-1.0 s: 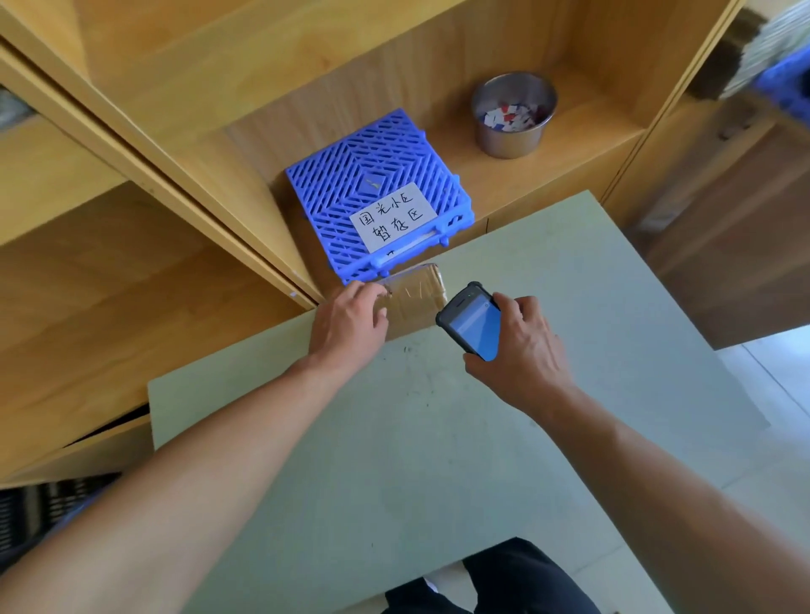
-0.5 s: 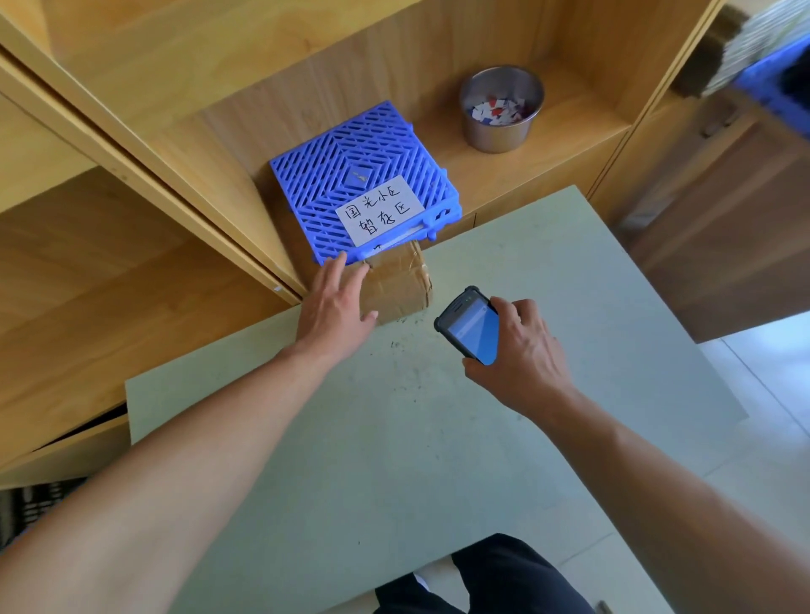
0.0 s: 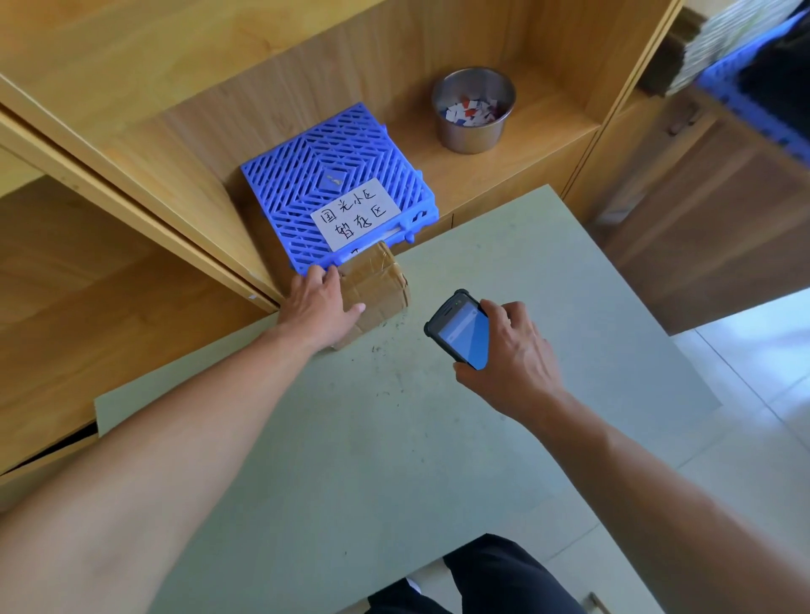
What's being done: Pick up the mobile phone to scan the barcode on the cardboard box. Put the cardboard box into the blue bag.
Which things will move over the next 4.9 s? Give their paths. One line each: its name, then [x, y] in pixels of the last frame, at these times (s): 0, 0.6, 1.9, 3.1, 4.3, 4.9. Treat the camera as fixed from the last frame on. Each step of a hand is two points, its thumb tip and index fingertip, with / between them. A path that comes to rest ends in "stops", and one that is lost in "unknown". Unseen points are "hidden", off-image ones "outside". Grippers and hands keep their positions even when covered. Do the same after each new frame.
small cardboard box: [368, 290] [383, 321] [253, 379] outside hidden hidden
black mobile phone: [462, 330] [449, 339] [312, 375] outside [39, 367] outside
left hand: [363, 302]/[327, 264] [372, 335]/[350, 313] [240, 427]/[196, 304] outside outside outside
right hand: [458, 366]/[482, 303] [446, 375]/[469, 311] [328, 417]/[316, 337] outside [56, 431]/[54, 301] outside

